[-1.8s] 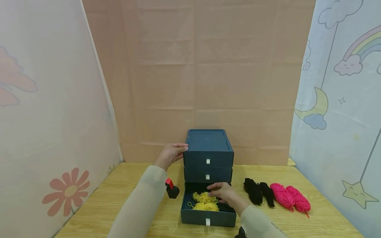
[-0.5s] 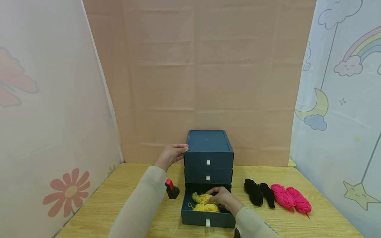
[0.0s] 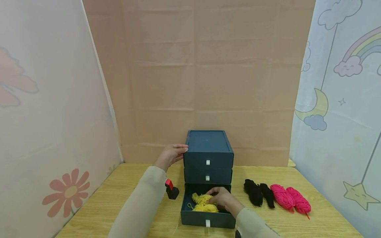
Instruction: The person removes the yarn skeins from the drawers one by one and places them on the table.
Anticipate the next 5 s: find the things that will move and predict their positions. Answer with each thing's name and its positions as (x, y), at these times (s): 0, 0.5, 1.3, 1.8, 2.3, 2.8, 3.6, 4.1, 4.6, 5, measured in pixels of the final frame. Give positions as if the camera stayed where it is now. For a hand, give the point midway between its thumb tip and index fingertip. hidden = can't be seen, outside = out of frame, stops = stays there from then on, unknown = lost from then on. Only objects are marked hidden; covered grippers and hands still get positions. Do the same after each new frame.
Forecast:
small yellow yarn skein: (203, 199) (204, 197) (225, 180) (255, 190) (260, 209) (260, 212) stops
right hand: (210, 203) (211, 200) (233, 184) (261, 195) (266, 213) (266, 217) (264, 218) (264, 216) (269, 204) (266, 180)

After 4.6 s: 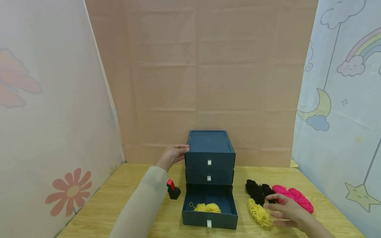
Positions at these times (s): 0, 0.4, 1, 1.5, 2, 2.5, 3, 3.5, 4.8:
large yellow yarn skein: (207, 208) (207, 208) (207, 208) (207, 208) (207, 208) (206, 209) (206, 209) (207, 206) (259, 168)
right hand: (270, 204) (267, 181) (229, 178) (212, 196) (208, 207) (209, 211) (211, 212) (211, 207) (269, 165)

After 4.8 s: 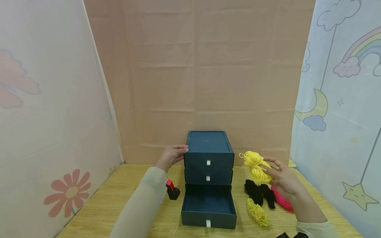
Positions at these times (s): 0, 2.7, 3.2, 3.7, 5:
large yellow yarn skein: (257, 167) (275, 218) stops
right hand: (267, 165) (279, 214) (280, 214) (286, 197) (220, 217)

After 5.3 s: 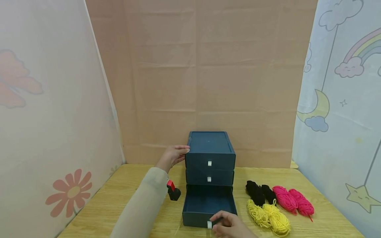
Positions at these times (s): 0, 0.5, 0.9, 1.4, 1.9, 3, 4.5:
dark blue drawer with white tab: (210, 211) (210, 211) (210, 211) (210, 211) (210, 207) (209, 197) hidden
right hand: (216, 227) (214, 234) (214, 237) (212, 236) (212, 231) (211, 212) unknown

